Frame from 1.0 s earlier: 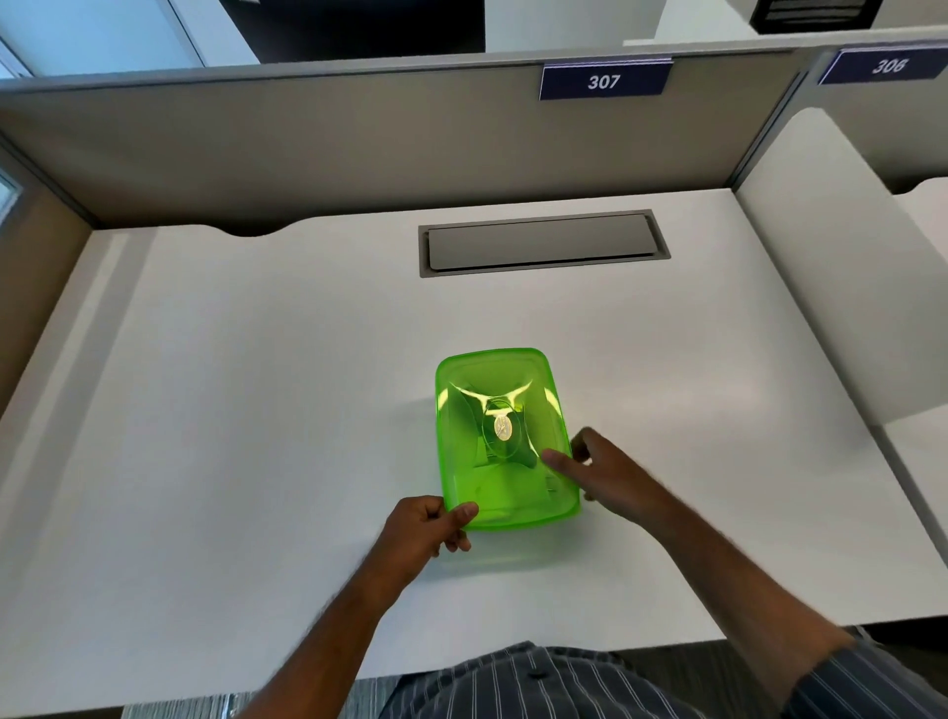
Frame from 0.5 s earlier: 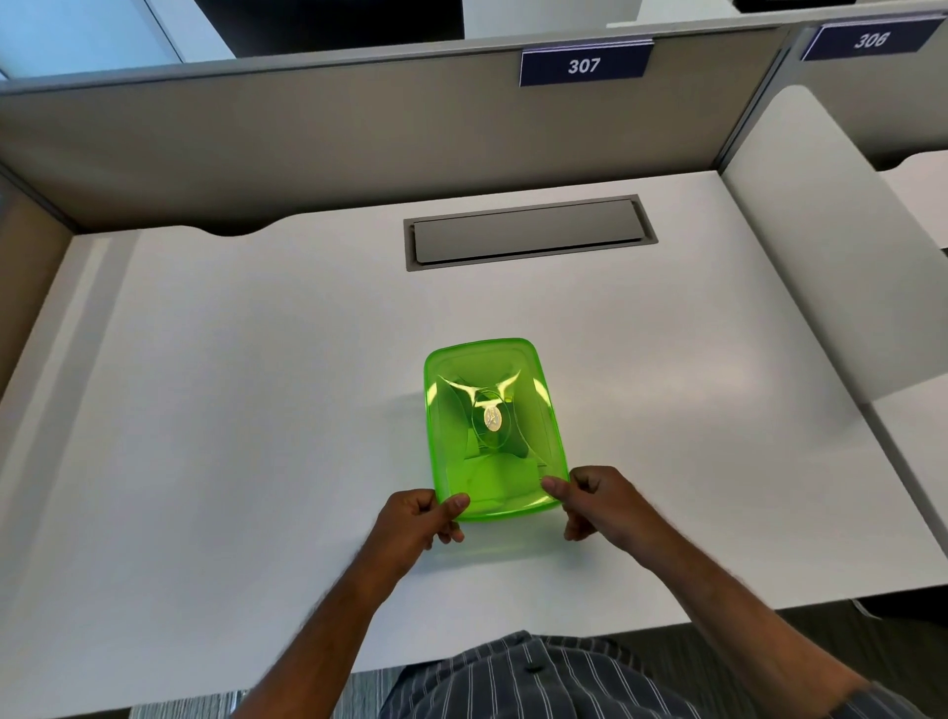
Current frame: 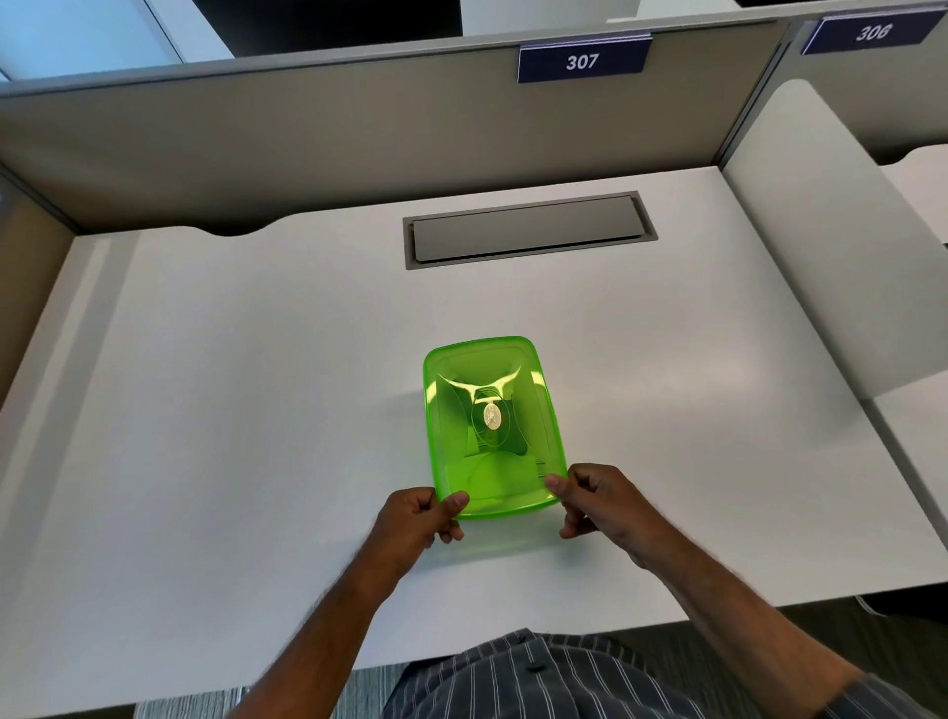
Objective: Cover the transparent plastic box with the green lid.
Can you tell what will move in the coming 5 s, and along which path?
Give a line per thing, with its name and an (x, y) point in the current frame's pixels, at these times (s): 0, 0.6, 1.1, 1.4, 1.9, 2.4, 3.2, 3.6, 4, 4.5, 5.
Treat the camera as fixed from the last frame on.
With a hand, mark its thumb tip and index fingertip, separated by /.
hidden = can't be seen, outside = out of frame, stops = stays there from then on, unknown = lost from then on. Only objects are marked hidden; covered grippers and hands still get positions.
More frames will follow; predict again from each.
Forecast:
transparent plastic box with green lid: (493, 427) (494, 427) (495, 430) (496, 430) (496, 428) (480, 434) (475, 452) (480, 451) (476, 417) (464, 333) (463, 280)
left hand: (469, 497)/(446, 527) (425, 390)/(428, 388) (439, 354)/(442, 353) (439, 352)/(442, 356) (485, 350)/(474, 345) (457, 357)/(446, 356) (398, 434)/(387, 438) (401, 448)/(390, 452) (398, 415)/(388, 419) (391, 326)/(382, 329) (398, 274)/(388, 281)
right hand: (548, 480)/(568, 504) (538, 381)/(540, 390) (517, 338)/(531, 356) (517, 336)/(528, 355) (538, 412)/(558, 429) (554, 463)/(565, 491) (554, 435)/(559, 415) (558, 431)/(556, 418) (555, 399)/(552, 383) (540, 313)/(534, 303) (528, 265)/(523, 257)

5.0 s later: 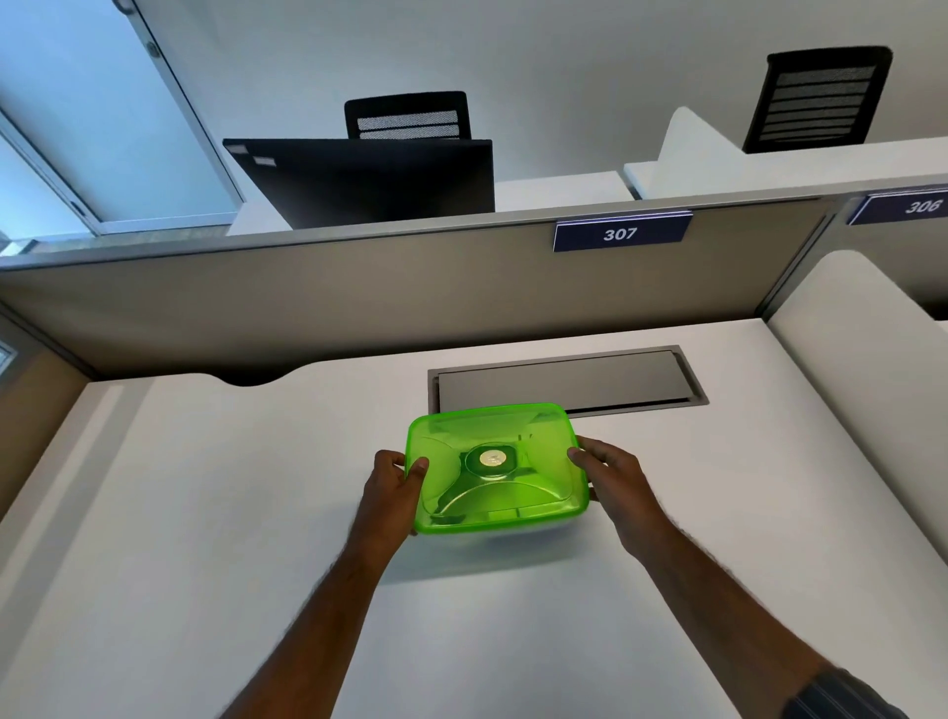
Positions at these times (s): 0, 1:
transparent plastic box with green lid: (496, 468) (495, 447)
left hand: (422, 460)/(410, 465) (425, 438)/(413, 443)

